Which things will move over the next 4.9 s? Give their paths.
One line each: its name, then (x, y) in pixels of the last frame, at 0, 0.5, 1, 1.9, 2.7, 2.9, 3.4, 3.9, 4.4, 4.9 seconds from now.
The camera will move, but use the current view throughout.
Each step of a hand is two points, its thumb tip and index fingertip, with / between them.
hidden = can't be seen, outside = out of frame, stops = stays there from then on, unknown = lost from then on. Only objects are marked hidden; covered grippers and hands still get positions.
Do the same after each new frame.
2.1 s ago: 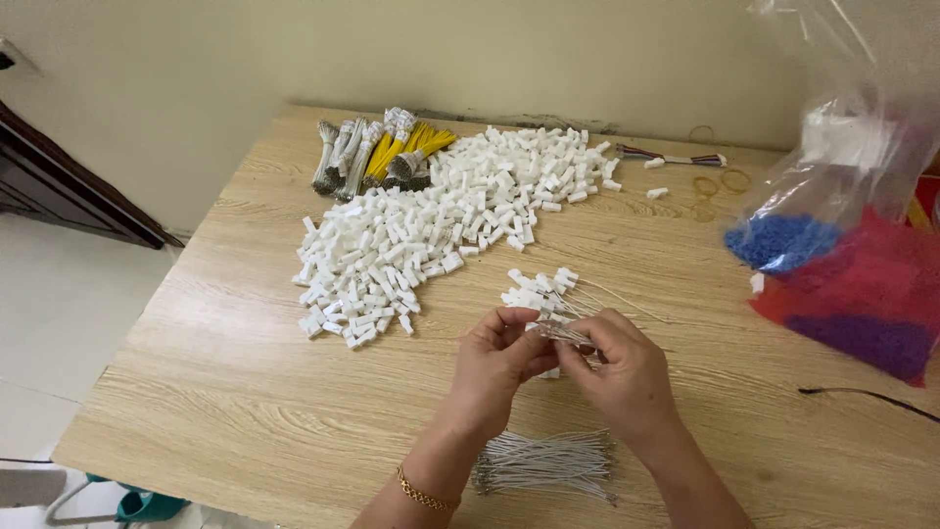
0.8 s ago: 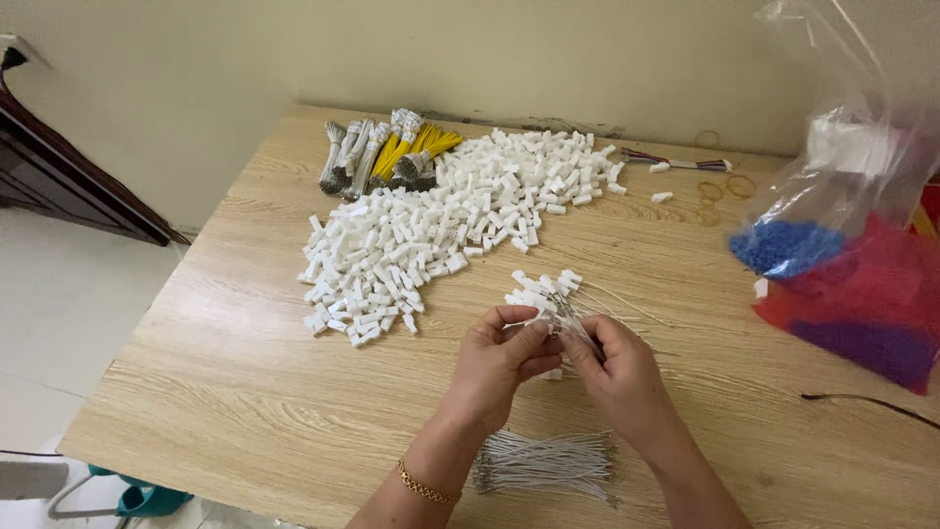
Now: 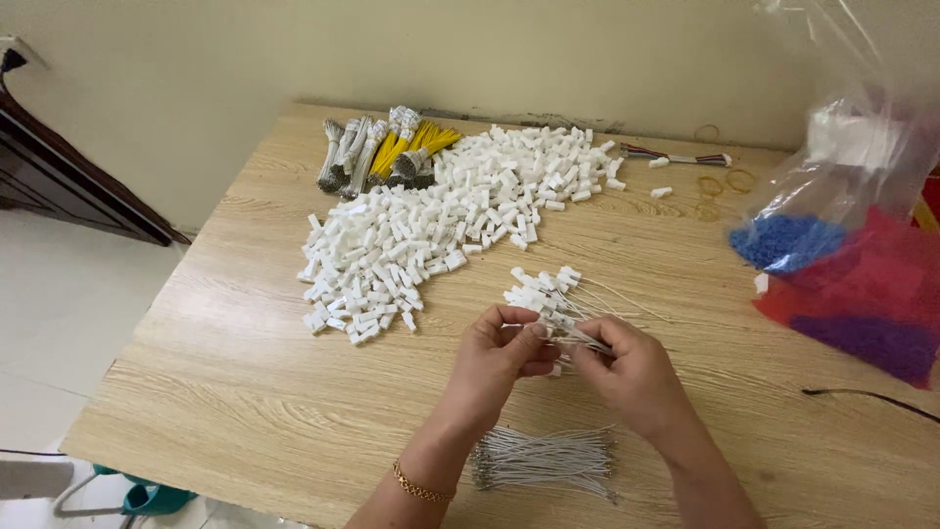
small bunch of thin white wires: (587, 341) (582, 339) (583, 340) (607, 311) (604, 329) (596, 330) (583, 335) (581, 335) (576, 338) (592, 314)
left hand: (538, 326)/(537, 320) (540, 326)/(540, 322) (544, 326)/(546, 323) (414, 312)/(403, 312) (538, 323)/(543, 308) (537, 320)/(545, 305) (541, 324)/(546, 308) (539, 323)/(543, 313) (546, 330)/(550, 316) (438, 296)/(424, 275)
right hand: (573, 352)/(570, 342) (572, 349)/(576, 330) (570, 348)/(574, 328) (595, 322)/(592, 326) (581, 336)/(576, 333) (576, 340)/(570, 336) (573, 344)/(572, 327) (573, 342)/(578, 328) (573, 345)/(577, 331) (586, 321)/(584, 331)

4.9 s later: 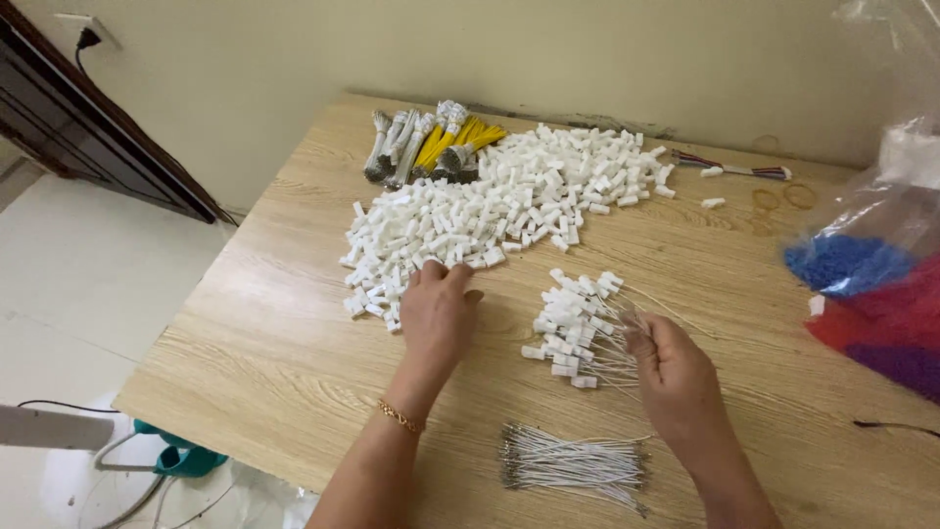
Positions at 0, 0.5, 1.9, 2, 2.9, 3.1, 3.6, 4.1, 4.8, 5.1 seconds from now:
small bunch of thin white wires: (637, 323) (651, 343) (635, 364) (635, 364) (631, 365) (632, 356) (633, 330) (643, 333) (647, 350) (646, 352)
left hand: (479, 292)/(467, 270) (451, 291)/(450, 280) (577, 344)/(579, 320) (580, 344)/(582, 321) (584, 337)/(586, 321) (589, 334)/(589, 323) (469, 293)/(470, 284) (505, 299)/(501, 287) (602, 340)/(609, 345) (577, 320)/(591, 307)
right hand: (630, 330)/(626, 340) (628, 342)/(626, 340) (615, 369)/(612, 351) (615, 370)/(613, 352) (608, 367)/(615, 367) (609, 360)/(623, 368) (630, 336)/(625, 319) (634, 344)/(627, 352) (624, 349)/(616, 344) (621, 353)/(616, 348)

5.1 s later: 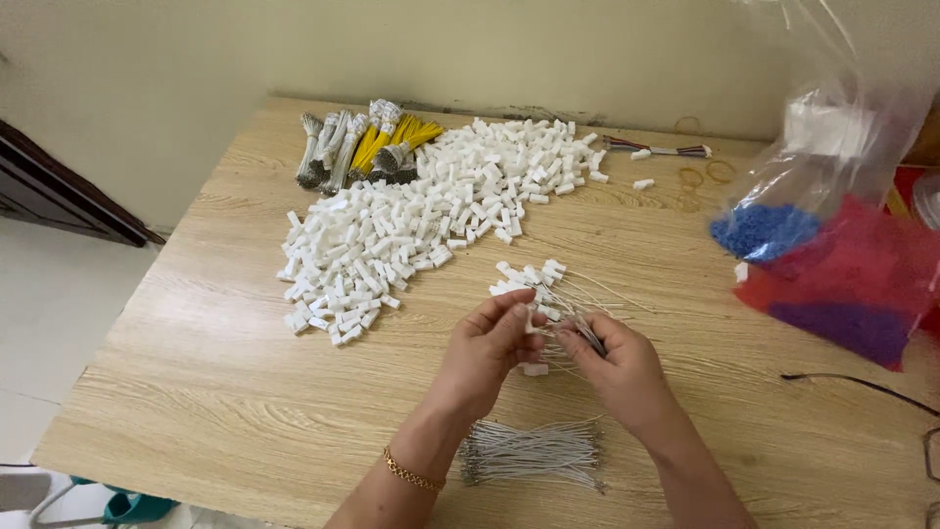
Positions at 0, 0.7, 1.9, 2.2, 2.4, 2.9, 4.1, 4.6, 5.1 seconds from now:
small bunch of thin white wires: (587, 334) (587, 328) (568, 331) (563, 333) (561, 317) (573, 323) (589, 334) (577, 338) (574, 337)
left hand: (519, 310)/(533, 295) (520, 312)/(527, 305) (531, 321)/(540, 310) (526, 323)/(534, 310) (440, 295)/(449, 281) (390, 303)/(393, 298) (525, 335)/(532, 321) (529, 340)/(539, 327) (533, 337)/(541, 325)

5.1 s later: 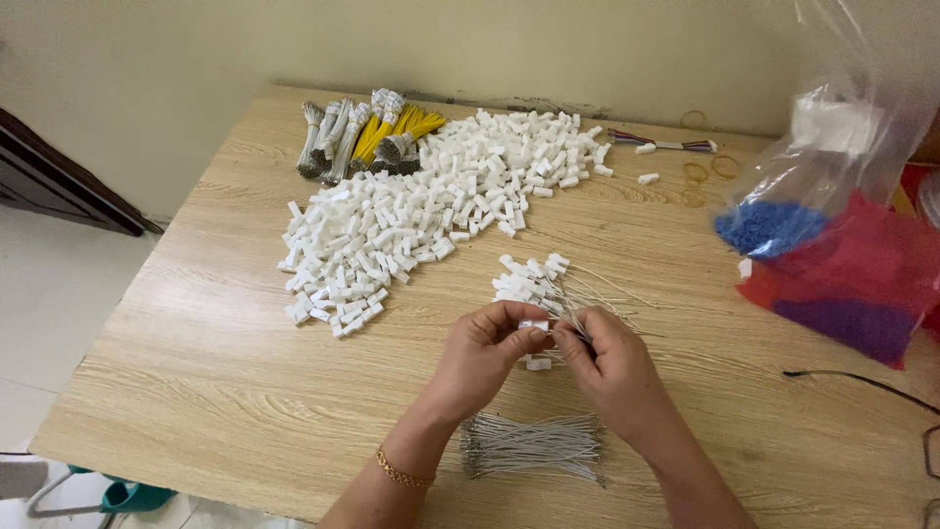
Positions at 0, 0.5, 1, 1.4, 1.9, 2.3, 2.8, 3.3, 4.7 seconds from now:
small bunch of thin white wires: (579, 331) (560, 317) (606, 317) (590, 312) (588, 338) (590, 333) (589, 331) (582, 329) (583, 316)
white plastic connector: (533, 325) (522, 362) (511, 399) stops
left hand: (538, 331)/(545, 319) (505, 305)/(498, 279) (452, 272)/(451, 253) (487, 291)/(475, 284) (544, 323)/(553, 316) (541, 329)/(550, 325) (518, 310)/(523, 299) (520, 310)/(525, 304) (451, 269)/(444, 249)
right hand: (557, 333)/(564, 335) (559, 323)/(553, 316) (586, 326)/(583, 320) (579, 327)/(574, 319) (563, 340)/(571, 345) (569, 331)/(565, 331) (566, 339)/(563, 334) (562, 335)/(565, 331) (577, 325)/(579, 318)

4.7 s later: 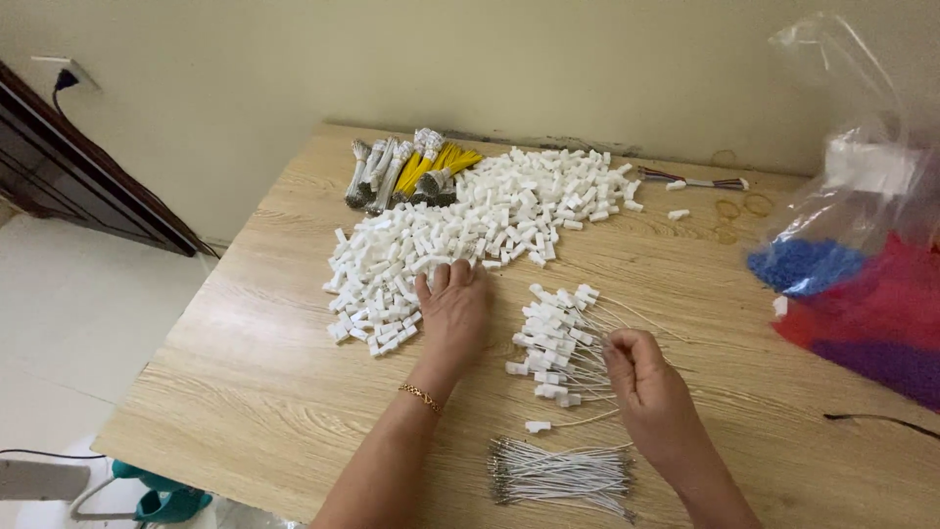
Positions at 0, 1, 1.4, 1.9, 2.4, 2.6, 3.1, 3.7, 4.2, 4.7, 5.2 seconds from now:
left hand: (484, 296)/(478, 277) (568, 345)/(578, 350) (572, 344)/(579, 340) (552, 332)/(556, 331) (556, 337)/(559, 338) (560, 337)/(561, 339) (562, 337)/(562, 338) (461, 300)/(459, 284) (459, 303)/(462, 297) (562, 339)/(572, 325) (571, 346)/(580, 353)
right hand: (607, 355)/(609, 349) (590, 365)/(589, 361) (598, 364)/(594, 357) (592, 367)/(596, 358) (592, 368)/(594, 359) (590, 367)/(594, 361) (585, 360)/(590, 356) (603, 345)/(599, 332) (594, 363)/(588, 346) (592, 362)/(582, 355) (592, 363)/(591, 352)

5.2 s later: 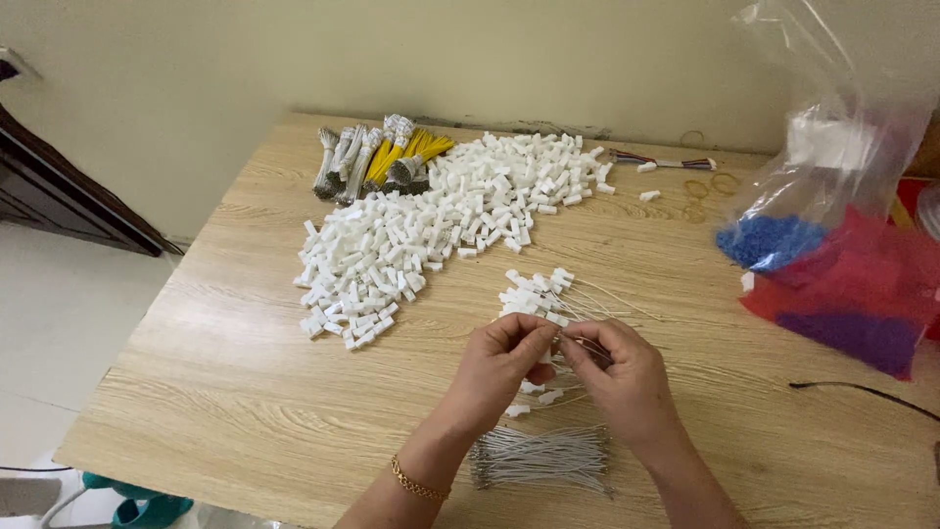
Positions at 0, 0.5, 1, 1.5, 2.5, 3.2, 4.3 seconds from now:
left hand: (546, 329)/(555, 335) (521, 315)/(528, 308) (534, 326)/(538, 321) (538, 330)/(540, 325) (416, 291)/(422, 274) (528, 343)/(527, 313) (538, 351)/(538, 330)
right hand: (567, 345)/(566, 335) (565, 346)/(563, 339) (567, 347)/(569, 344) (562, 348)/(562, 348) (571, 350)/(570, 326) (565, 352)/(565, 345) (556, 353)/(559, 354)

